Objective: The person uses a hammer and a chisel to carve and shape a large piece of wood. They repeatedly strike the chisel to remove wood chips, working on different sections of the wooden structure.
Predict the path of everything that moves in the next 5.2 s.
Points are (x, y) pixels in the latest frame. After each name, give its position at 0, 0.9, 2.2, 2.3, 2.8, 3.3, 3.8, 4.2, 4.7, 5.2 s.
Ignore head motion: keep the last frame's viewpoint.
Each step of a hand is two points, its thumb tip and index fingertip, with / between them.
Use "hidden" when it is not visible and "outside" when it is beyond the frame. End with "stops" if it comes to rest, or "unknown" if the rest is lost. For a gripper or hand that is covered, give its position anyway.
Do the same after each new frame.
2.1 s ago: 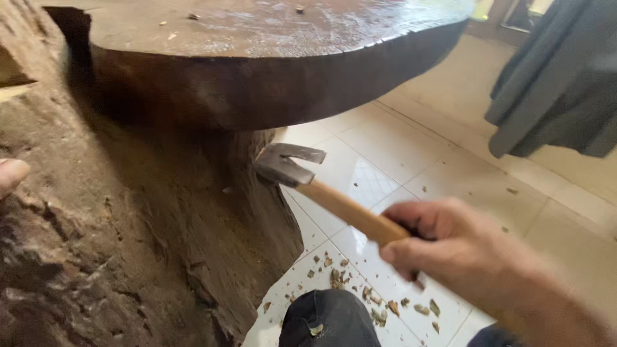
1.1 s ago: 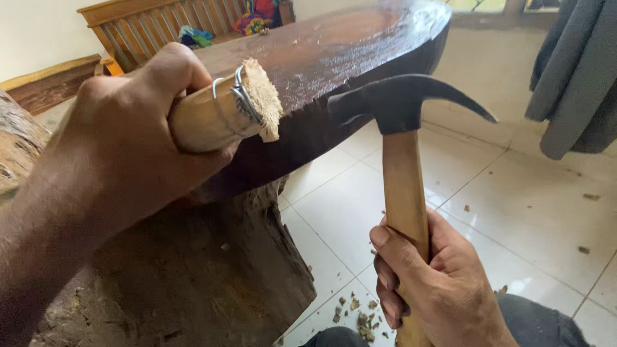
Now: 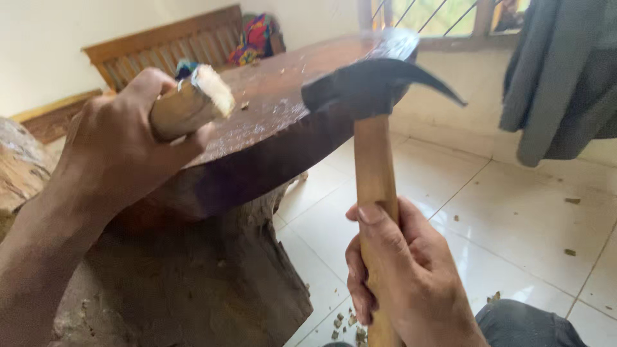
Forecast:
claw hammer with wooden handle: (375, 175) (383, 160) (353, 125) (417, 122) (404, 109) (399, 115) (333, 144) (315, 159) (430, 112) (402, 90)
chisel with wire-wrapped wooden handle: (177, 113) (169, 99) (167, 95) (172, 90) (185, 104) (174, 101) (172, 112) (169, 130) (178, 104) (186, 109)
left hand: (200, 125)/(170, 101) (195, 111)/(175, 77) (187, 114)/(161, 70) (187, 112)/(162, 72) (191, 126)/(172, 77) (189, 127)/(163, 80) (188, 129)/(160, 85) (192, 136)/(165, 88) (187, 136)/(164, 93) (188, 127)/(162, 80)
right hand: (374, 209)/(356, 216) (379, 186)/(359, 199) (358, 125)/(347, 133) (403, 78)/(393, 90) (396, 148)/(396, 165) (390, 162)/(388, 177) (340, 156)/(328, 163) (308, 176)/(311, 182) (418, 71)/(400, 92) (392, 132)/(391, 146)

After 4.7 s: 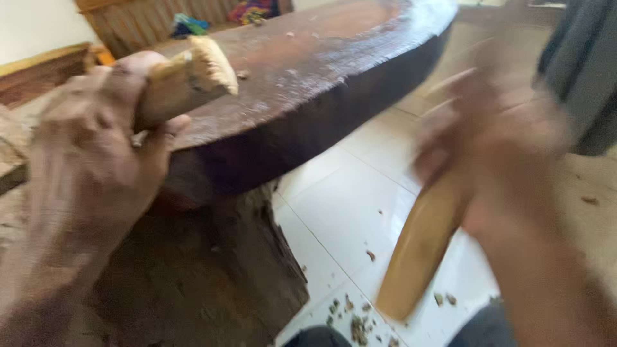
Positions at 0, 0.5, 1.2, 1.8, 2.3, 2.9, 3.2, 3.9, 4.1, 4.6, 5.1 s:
claw hammer with wooden handle: (477, 120) (438, 89) (457, 118) (298, 177) (491, 143) (468, 178) (466, 177) (503, 152) (507, 178) (324, 219) (565, 181)
chisel with wire-wrapped wooden handle: (170, 91) (178, 98) (158, 73) (158, 106) (186, 108) (175, 130) (176, 144) (176, 139) (173, 135) (172, 139) (184, 138)
left hand: (180, 129)/(152, 77) (181, 119)/(149, 61) (173, 106)/(138, 43) (177, 129)/(155, 71) (194, 140)/(164, 91) (209, 154)/(172, 110) (195, 161)/(171, 135) (188, 158)/(168, 153) (186, 156)/(165, 153) (188, 163)/(165, 128) (198, 161)/(178, 147)
right hand: (468, 68)/(440, 92) (422, 139)/(416, 154) (460, 94)/(426, 131) (283, 203)/(287, 220) (450, 154)/(444, 177) (434, 194)/(426, 210) (432, 199)/(423, 218) (494, 187)/(456, 208) (491, 184)/(431, 188) (334, 205)/(322, 202) (613, 171)/(536, 183)

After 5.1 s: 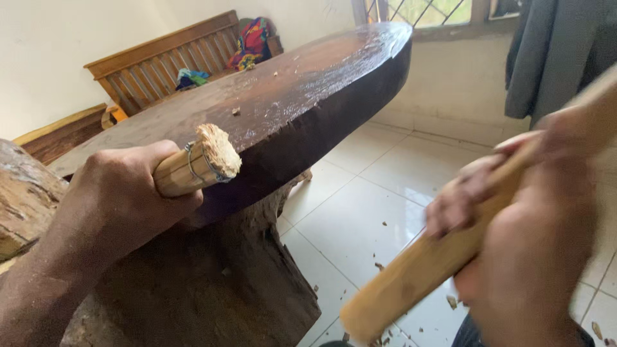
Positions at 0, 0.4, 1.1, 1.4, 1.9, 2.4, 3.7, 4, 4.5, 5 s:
claw hammer with wooden handle: (521, 169) (515, 169) (310, 227) (446, 183) (466, 162) (421, 179) (534, 170) (377, 191) (419, 192) (532, 176)
chisel with wire-wrapped wooden handle: (183, 170) (187, 172) (178, 174) (194, 169) (182, 166) (178, 173) (172, 176) (194, 190) (175, 183) (172, 176)
left hand: (198, 189)/(179, 178) (202, 187)/(183, 182) (194, 182)/(173, 183) (202, 184)/(188, 181) (194, 184)/(171, 155) (197, 196)/(177, 176) (191, 192)/(174, 177) (209, 203)/(186, 180) (194, 207)/(176, 168) (191, 192)/(172, 171)
right hand: (554, 155)/(501, 173) (544, 147)/(497, 175) (318, 219)/(311, 216) (378, 173)/(363, 184) (426, 189)/(421, 214) (400, 203)/(390, 235) (451, 156)/(404, 174) (359, 218)/(348, 238) (397, 214)/(388, 245) (579, 162)/(484, 167)

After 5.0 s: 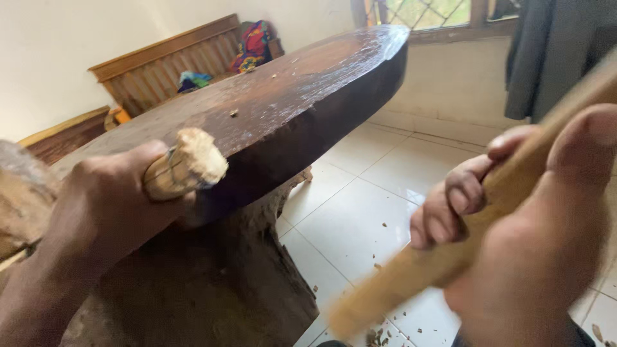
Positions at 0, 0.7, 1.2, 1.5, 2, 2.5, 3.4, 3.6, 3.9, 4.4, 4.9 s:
claw hammer with wooden handle: (525, 169) (393, 152) (577, 129) (339, 201) (310, 197) (361, 194) (361, 120) (271, 151) (412, 103) (319, 182) (271, 174)
chisel with wire-wrapped wooden handle: (172, 173) (163, 166) (179, 165) (152, 162) (64, 174) (154, 166) (164, 132) (166, 127) (173, 122) (187, 115) (135, 132)
left hand: (190, 189)/(172, 168) (195, 189)/(164, 170) (189, 179)/(173, 158) (190, 165)/(171, 144) (205, 172)/(185, 135) (175, 174)/(152, 138) (165, 154)/(148, 119) (163, 149)/(149, 118) (161, 136)/(153, 117) (163, 137)/(155, 109) (145, 149)/(123, 121)
right hand: (571, 154)/(479, 161) (388, 167)/(363, 172) (504, 128)/(459, 146) (375, 186)/(362, 204) (311, 245)/(305, 244) (346, 218)/(345, 233) (356, 137)/(341, 158) (286, 189)/(287, 203) (391, 65)/(361, 97) (324, 119)/(315, 145) (265, 194)/(271, 204)

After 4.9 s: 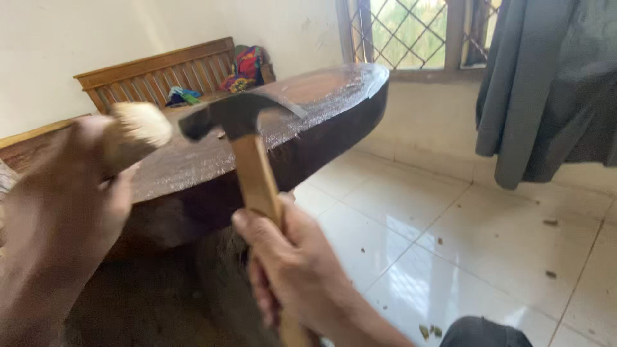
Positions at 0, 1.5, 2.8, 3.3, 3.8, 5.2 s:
claw hammer with wooden handle: (259, 193) (242, 148) (303, 157) (261, 167) (328, 167) (469, 161)
chisel with wire-wrapped wooden handle: (123, 145) (135, 120) (62, 285) (128, 133) hidden (129, 207)
left hand: (131, 162)/(113, 133) (131, 126)/(117, 114) (138, 206)/(120, 190) (127, 149)/(107, 136) (268, 258)/(291, 246) (157, 206)/(130, 183)
right hand: (252, 212)/(256, 222) (261, 134)/(260, 149) (288, 185)/(295, 200) (247, 149)/(257, 154) (303, 180)/(306, 198) (447, 172)/(433, 191)

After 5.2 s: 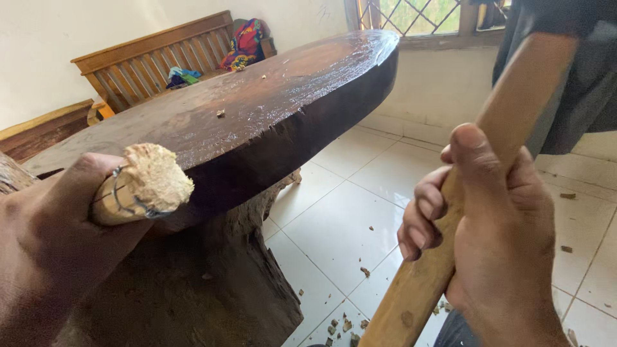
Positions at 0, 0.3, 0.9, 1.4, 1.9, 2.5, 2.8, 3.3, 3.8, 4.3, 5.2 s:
claw hammer with wooden handle: (496, 135) (504, 134) (286, 229) (325, 188) (387, 174) (365, 184) (340, 178) (343, 166) (345, 171) (348, 168) (250, 164)
chisel with wire-wrapped wooden handle: (127, 193) (128, 182) (135, 180) (97, 174) (112, 180) (105, 172) (116, 151) (91, 120) (104, 137) (81, 143) (124, 117)
left hand: (157, 191)/(127, 168) (162, 189)/(127, 164) (169, 175)/(138, 157) (138, 188)/(108, 166) (152, 192)/(103, 148) (127, 185)/(84, 142) (130, 172)/(96, 125) (131, 144)/(73, 95) (146, 137)/(88, 120) (143, 151)/(87, 130) (146, 134)/(104, 101)
right hand: (470, 148)/(453, 170) (514, 126)/(469, 156) (277, 240)/(268, 215) (313, 222)/(305, 219) (358, 195)/(353, 223) (342, 207)/(340, 231) (326, 198)/(323, 222) (324, 194)/(321, 217) (322, 196)/(322, 218) (328, 199)/(323, 219) (249, 172)/(250, 184)

